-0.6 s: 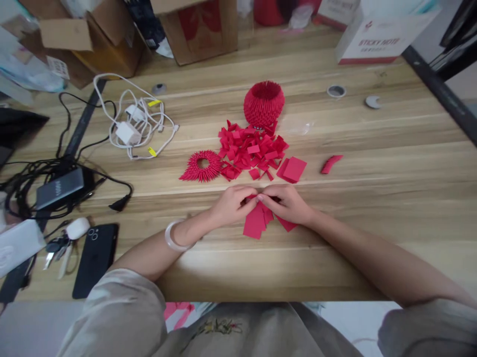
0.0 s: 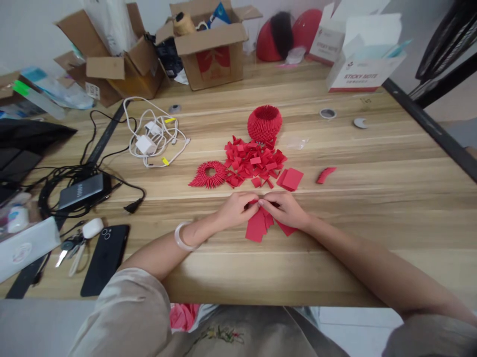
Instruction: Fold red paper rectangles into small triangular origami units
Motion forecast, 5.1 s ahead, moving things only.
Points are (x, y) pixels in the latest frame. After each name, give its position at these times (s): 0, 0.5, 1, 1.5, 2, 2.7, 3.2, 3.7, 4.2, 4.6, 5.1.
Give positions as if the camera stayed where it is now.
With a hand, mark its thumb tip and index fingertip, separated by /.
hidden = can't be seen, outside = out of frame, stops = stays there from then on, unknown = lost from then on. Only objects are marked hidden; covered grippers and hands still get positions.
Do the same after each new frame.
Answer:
left hand: (260, 203)/(256, 210) (256, 194)/(254, 201) (260, 200)/(257, 206) (261, 203)/(256, 208) (260, 207)/(256, 210) stops
right hand: (260, 202)/(273, 212) (269, 191)/(267, 207) (259, 203)/(268, 210) stops

